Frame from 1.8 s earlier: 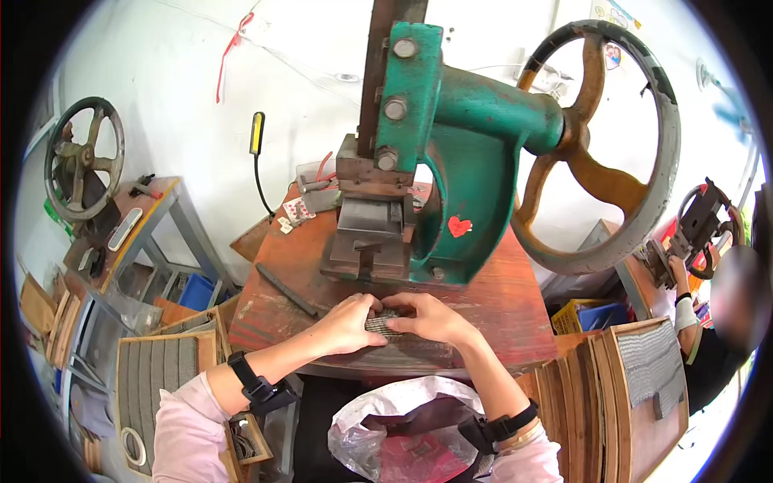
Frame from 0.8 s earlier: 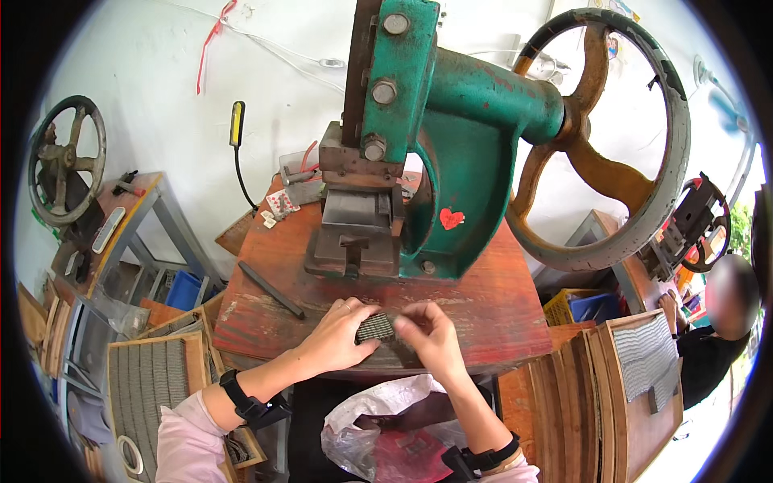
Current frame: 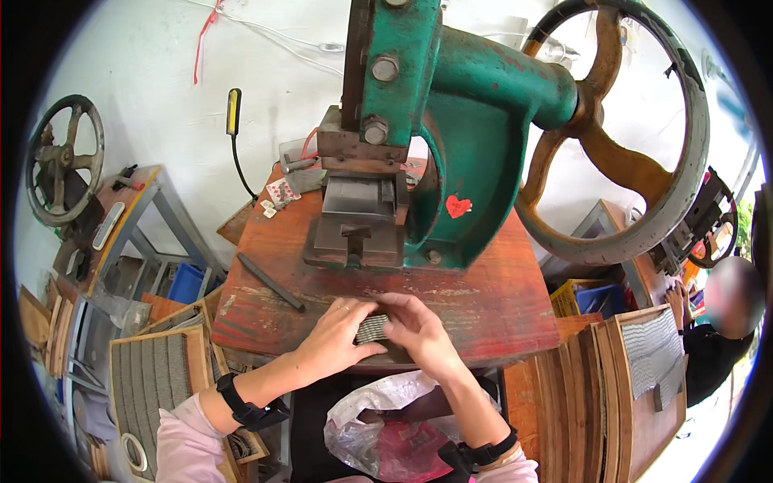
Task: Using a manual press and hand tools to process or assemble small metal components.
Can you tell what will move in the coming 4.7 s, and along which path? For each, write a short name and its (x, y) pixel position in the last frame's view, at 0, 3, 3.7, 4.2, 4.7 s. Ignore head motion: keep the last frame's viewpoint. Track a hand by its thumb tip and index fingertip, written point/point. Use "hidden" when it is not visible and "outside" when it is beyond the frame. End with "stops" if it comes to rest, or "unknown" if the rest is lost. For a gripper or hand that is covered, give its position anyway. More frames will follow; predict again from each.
first stack of small ribbed metal pieces: (372, 328) outside outside hidden hidden
right hand: (395, 312)/(382, 300) outside outside outside (548, 470)/(572, 468)

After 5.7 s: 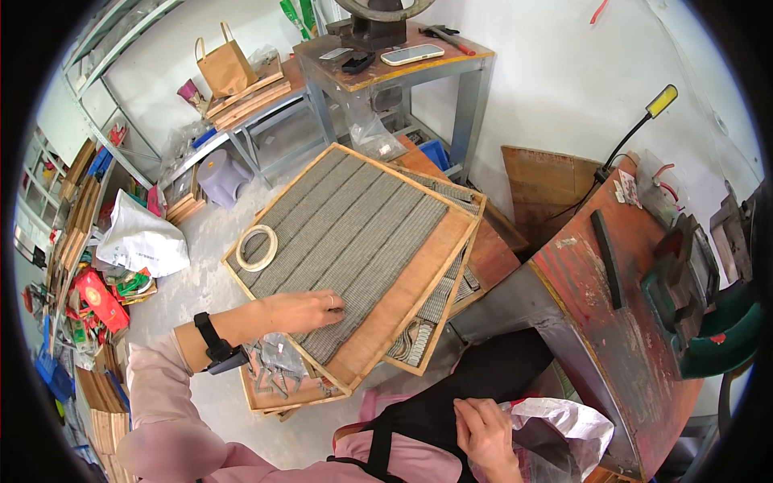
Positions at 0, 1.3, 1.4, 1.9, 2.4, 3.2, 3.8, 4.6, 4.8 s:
second stack of small ribbed metal pieces: hidden (386, 331) (422, 335) (627, 363) (656, 350) (700, 262) (712, 264) stops
flat dark metal bar: (606, 258) (606, 258) (606, 258) (606, 258) (606, 258) (605, 268) (661, 257) (705, 264) (698, 265)
left hand: (319, 323)/(341, 316) (371, 347)/(395, 313) (404, 349)/(436, 315) (608, 370)/(635, 350) (636, 356)/(675, 313) (606, 252)/(606, 238) (629, 251)/(642, 238) (686, 262)/(676, 236) (685, 256)/(668, 229)
right hand: (459, 413)/(458, 405) (393, 351)/(407, 318) (426, 355)/(444, 320) (617, 382)/(651, 347) (646, 366)/(685, 336) (700, 271)/(723, 265) (649, 392)/(674, 383) (640, 389)/(655, 383) (640, 389)/(654, 383)

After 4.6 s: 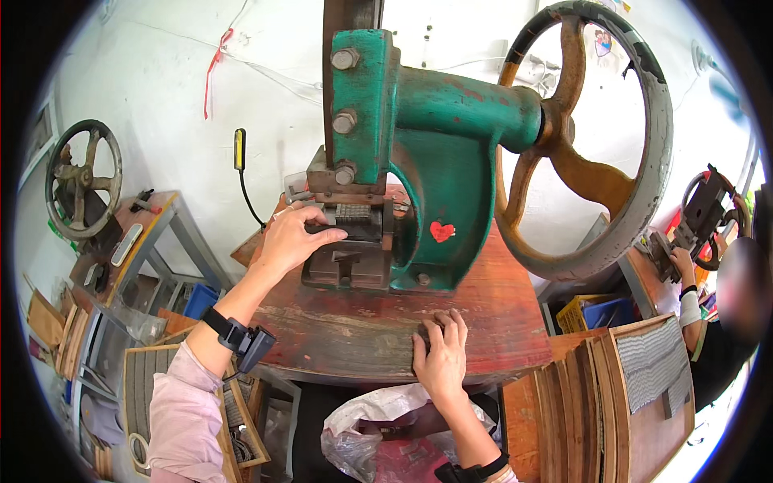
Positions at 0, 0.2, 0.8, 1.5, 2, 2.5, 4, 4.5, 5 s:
large spoked press handwheel: (580, 140) (580, 140) (580, 140) (580, 140) (580, 140) (583, 139) (593, 142) (598, 155) (593, 143)
left hand: (339, 233)/(317, 227) (337, 230)/(314, 226) (344, 229)/(326, 208) (344, 230)/(333, 210) (353, 230)/(340, 208) (355, 233)/(302, 207) (350, 226)/(349, 223) (350, 231)/(346, 223) (350, 230)/(344, 231)
right hand: (419, 337)/(427, 321) (418, 337)/(426, 322) (418, 337)/(425, 324) (419, 337)/(425, 325) (452, 328)/(452, 316) (618, 62)/(648, 48) (666, 141)/(669, 164) (611, 230)/(613, 232) (610, 35)/(627, 57)

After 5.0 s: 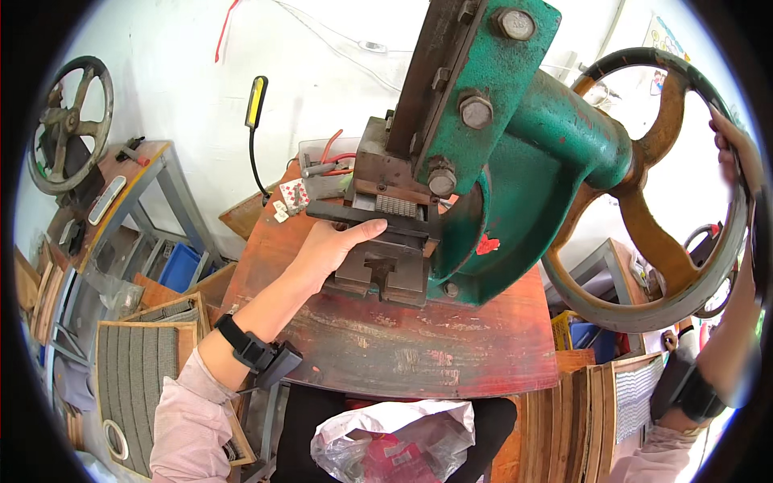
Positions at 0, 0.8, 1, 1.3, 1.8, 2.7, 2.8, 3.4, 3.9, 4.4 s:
second stack of small ribbed metal pieces: (396, 206) (396, 206) (396, 206) (396, 206) (395, 210) (312, 353) (327, 392) (373, 420) (414, 378) (410, 368)
flat dark metal bar: (372, 219) (370, 220) (373, 218) (364, 240) (317, 334) stops
left hand: (383, 225)/(367, 220) (384, 222)/(367, 209) (371, 213)/(305, 188) (351, 254)/(329, 223) (383, 228)/(371, 190) (330, 357)/(298, 334) (333, 394)/(311, 376) (373, 416)/(363, 408) (412, 390)/(401, 355) (407, 382)/(403, 344)
right hand: (705, 110)/(711, 135) (710, 229)/(705, 239) (714, 137)/(720, 166) (703, 99)/(715, 130) (704, 103)/(717, 131) (382, 388)/(393, 346) (339, 410)/(340, 373) (389, 383)/(386, 362) (421, 395)/(427, 343) (428, 391)/(432, 362)

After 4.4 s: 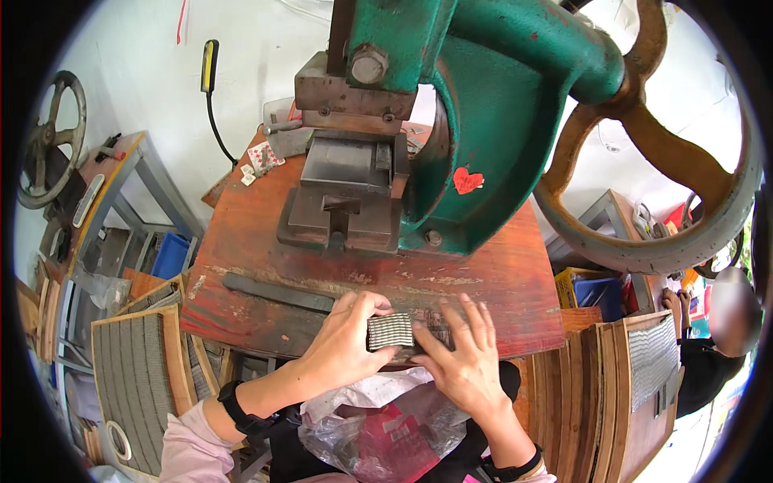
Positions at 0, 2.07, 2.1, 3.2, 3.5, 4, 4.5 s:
left hand: (391, 348)/(383, 305) (373, 360)/(387, 338) (370, 361)/(385, 340) (390, 356)/(391, 309) (387, 338)/(398, 300) (326, 282)/(326, 262) (283, 129)/(264, 139)
right hand: (417, 358)/(417, 324) (405, 356)/(406, 304) (405, 356)/(406, 304) (409, 350)/(414, 303) (404, 337)/(409, 286) (403, 340)/(407, 290) (400, 341)/(418, 286)

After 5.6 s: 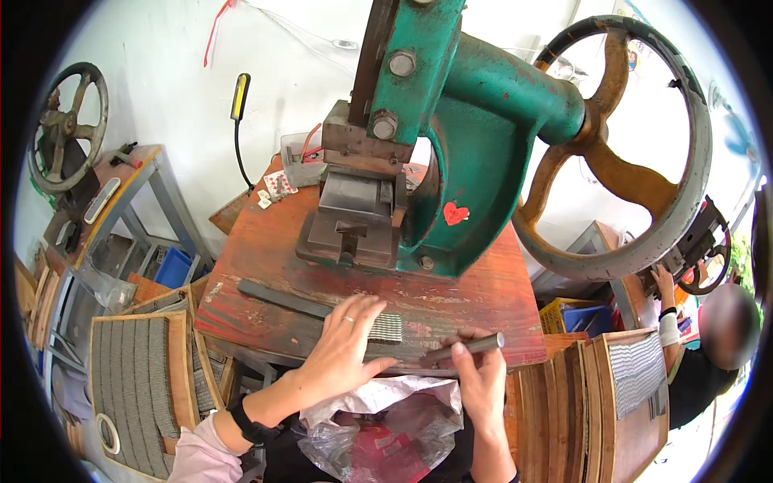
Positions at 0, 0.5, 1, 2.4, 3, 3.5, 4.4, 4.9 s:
second stack of small ribbed metal pieces: (384, 327) (390, 338) (396, 339) (398, 338) (401, 339) (402, 339) (399, 344) (398, 345)
cylindrical steel rod: (465, 348) (456, 327) (440, 320) (439, 317) (424, 314) (442, 317) (443, 305) (427, 312)
left hand: (389, 353)/(386, 309) (395, 354)/(389, 312) (395, 352)/(386, 316) (396, 352)/(383, 325) (397, 355)/(389, 320) (398, 355)/(390, 318) (397, 359)/(391, 324) (396, 359)/(384, 328)
right hand: (454, 346)/(460, 331) (431, 333)/(448, 313) (402, 323)/(415, 306) (403, 319)/(410, 305) (404, 321)/(410, 312) (406, 318)/(414, 308) (414, 311)/(419, 303) (398, 318)/(408, 304)

